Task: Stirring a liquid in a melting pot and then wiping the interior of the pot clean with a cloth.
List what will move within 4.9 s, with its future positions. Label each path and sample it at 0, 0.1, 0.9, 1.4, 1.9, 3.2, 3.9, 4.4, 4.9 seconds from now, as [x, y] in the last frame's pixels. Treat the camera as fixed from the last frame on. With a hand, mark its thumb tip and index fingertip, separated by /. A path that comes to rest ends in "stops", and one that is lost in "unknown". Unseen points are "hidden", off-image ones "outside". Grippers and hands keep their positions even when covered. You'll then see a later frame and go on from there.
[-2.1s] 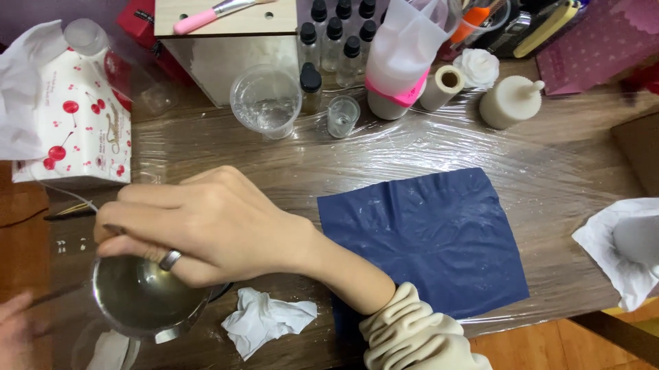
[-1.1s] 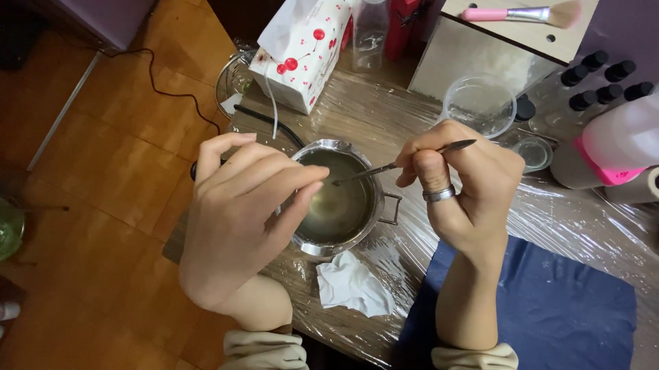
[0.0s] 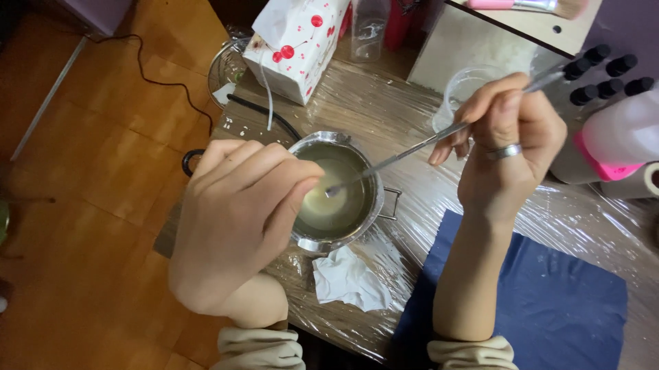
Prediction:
thin metal stirring spatula: [438, 138] [479, 128] [600, 287] [644, 323] [633, 328] [612, 332] [597, 319] stops
round white silicone mold with four compartments: [618, 139] [618, 139] [618, 139] [618, 139] [618, 139] [645, 204] [525, 349] [518, 305] [506, 294]
translucent plastic divider insert: [644, 118] [644, 118] [644, 118] [644, 118] [644, 118] [652, 176] [493, 283] [486, 260] [503, 320]
left hand: [306, 170]/[310, 186] [305, 175]/[309, 191] outside outside outside outside [549, 355]/[487, 266] [528, 311]/[481, 248] [514, 359]/[517, 295]
right hand: [512, 95]/[473, 117] [583, 112]/[531, 114] [645, 303]/[628, 300] outside outside outside/[654, 358] [573, 368]/[613, 355] [484, 327]/[537, 283] outside/[555, 299]

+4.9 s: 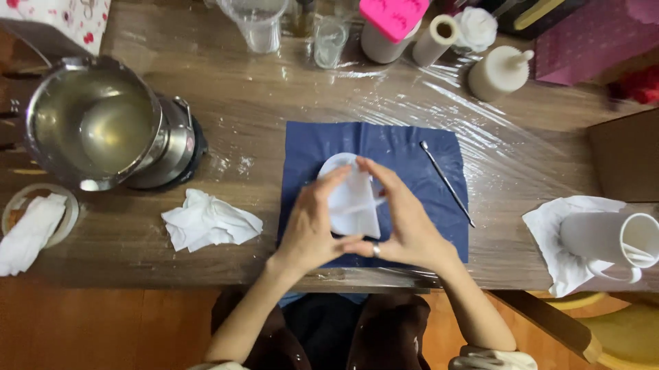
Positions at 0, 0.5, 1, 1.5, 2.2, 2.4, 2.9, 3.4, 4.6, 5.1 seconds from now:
round white silicone mold with four compartments: [340, 177] [347, 180] [338, 181] [336, 193] [330, 173] [331, 175] [330, 173] [330, 173] [335, 166] [334, 168]
translucent plastic divider insert: [352, 203] [443, 32] [401, 18] hidden hidden hidden hidden hidden hidden hidden
left hand: [368, 233]/[342, 172] [361, 217]/[336, 147] [348, 208]/[320, 159] [355, 222]/[326, 199] [335, 201]/[320, 165] [337, 205]/[320, 166] [334, 199]/[319, 184] [340, 201]/[321, 181] [343, 194]/[320, 142] [348, 192]/[324, 163]
right hand: [347, 249]/[367, 162] [422, 42]/[477, 1] [393, 29]/outside [360, 216]/[351, 200] [332, 197]/[340, 173] [331, 200]/[338, 174] [333, 205]/[342, 189] [337, 198]/[344, 190] [337, 195]/[337, 151] [327, 194]/[340, 165]

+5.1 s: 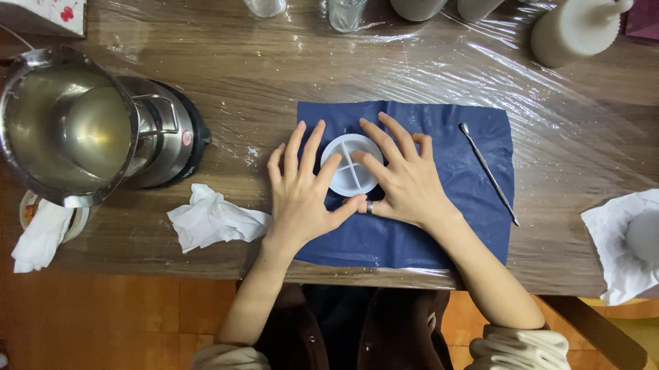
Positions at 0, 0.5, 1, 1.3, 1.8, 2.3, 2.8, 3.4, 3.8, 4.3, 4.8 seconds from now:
round white silicone mold with four compartments: [351, 165] [352, 165] [352, 172] [346, 171] [346, 173] [344, 176] stops
left hand: [367, 194]/[339, 160] [368, 198]/[340, 161] [364, 203]/[342, 153] [362, 202]/[335, 141] [362, 201]/[336, 143] [216, 276]/[173, 231] [12, 180]/outside [37, 210]/outside [44, 204]/[13, 192] [25, 223]/outside [185, 205]/[55, 210]
right hand: [343, 196]/[359, 160] [342, 200]/[356, 159] [345, 219]/[353, 149] [346, 205]/[348, 143] [349, 198]/[348, 142] [343, 207]/[352, 146] [343, 214]/[356, 158] [344, 215]/[358, 160] [344, 213]/[358, 153] stops

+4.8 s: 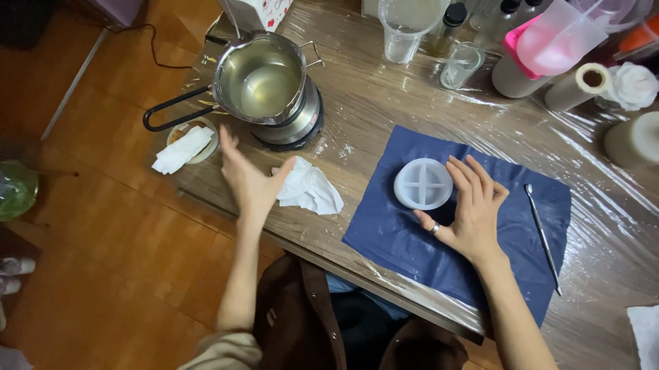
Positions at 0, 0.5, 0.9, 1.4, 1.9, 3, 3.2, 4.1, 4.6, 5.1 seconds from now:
steel melting pot with black handle: [262, 78] [262, 78] [262, 78] [262, 78] [262, 78] [259, 77] [258, 75] hidden hidden [283, 75]
round white silicone mold with four compartments: [423, 184] [423, 184] [423, 184] [423, 184] [423, 184] [426, 182] [429, 181] [434, 182] [441, 183] [434, 182]
left hand: [292, 164]/[223, 128] [304, 154]/[219, 126] [303, 158]/[217, 126] [300, 158]/[217, 125] [299, 155]/[221, 122] [216, 108]/[207, 85] [215, 104]/[203, 92] unknown
right hand: [411, 212]/[446, 164] [415, 212]/[450, 165] [413, 213]/[446, 166] [412, 212]/[446, 164] [412, 211]/[445, 164] [412, 211]/[450, 159] [415, 210]/[452, 159] [420, 210]/[455, 158] [424, 211]/[464, 156] [422, 210]/[463, 154]

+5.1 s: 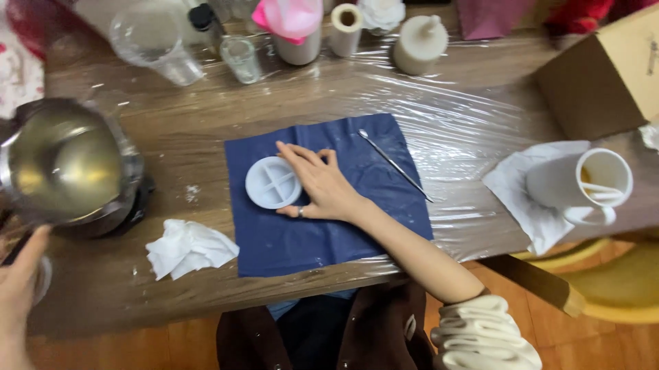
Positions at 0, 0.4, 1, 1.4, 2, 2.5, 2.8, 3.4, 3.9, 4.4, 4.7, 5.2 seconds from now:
steel melting pot with black handle: [66, 164] [155, 144] [206, 135] [213, 131] [216, 133] [220, 128] [220, 128] [214, 134] [212, 137] stops
left hand: [45, 229]/[31, 215] [124, 201]/[84, 193] [178, 183]/[140, 178] [180, 185]/[151, 177] [184, 182]/[154, 179] [188, 174]/[159, 171] [187, 172]/[156, 166] [185, 177]/[150, 168] [184, 180]/[150, 172] stops
right hand: [279, 212]/[280, 145] [276, 213]/[277, 152] [274, 213]/[274, 152] [273, 212]/[274, 154] [272, 212]/[271, 154] [270, 214]/[271, 154] [272, 211]/[273, 154] [271, 211]/[272, 153] [269, 211]/[272, 154] [270, 211]/[272, 154] [271, 212]/[271, 152] [432, 250]/[412, 241]

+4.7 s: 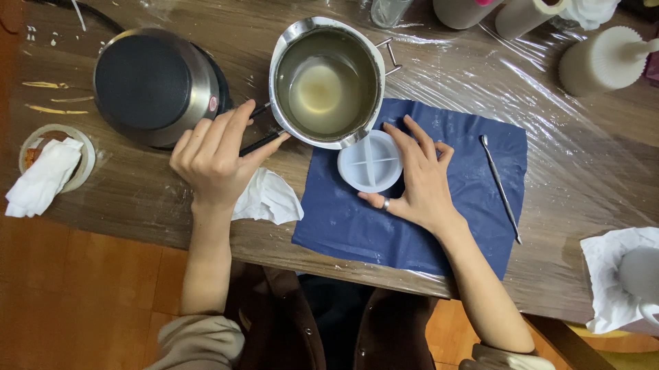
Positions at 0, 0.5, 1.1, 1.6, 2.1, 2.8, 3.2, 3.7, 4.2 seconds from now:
steel melting pot with black handle: [326, 83] [326, 84] [327, 84] [326, 85] [323, 84] [328, 86] [331, 86] [334, 89] [340, 92]
left hand: [286, 129]/[252, 106] [289, 127]/[249, 107] [289, 127]/[249, 107] [288, 129]/[248, 108] [280, 129]/[247, 107] [284, 132]/[250, 111] [287, 136]/[251, 113] [285, 137]/[252, 117] [290, 139]/[257, 122]
right hand: [358, 195]/[387, 129] [528, 313]/[513, 296] [500, 273]/[516, 267] [366, 208]/[393, 127] [346, 193]/[384, 145] [344, 191]/[382, 148] stops

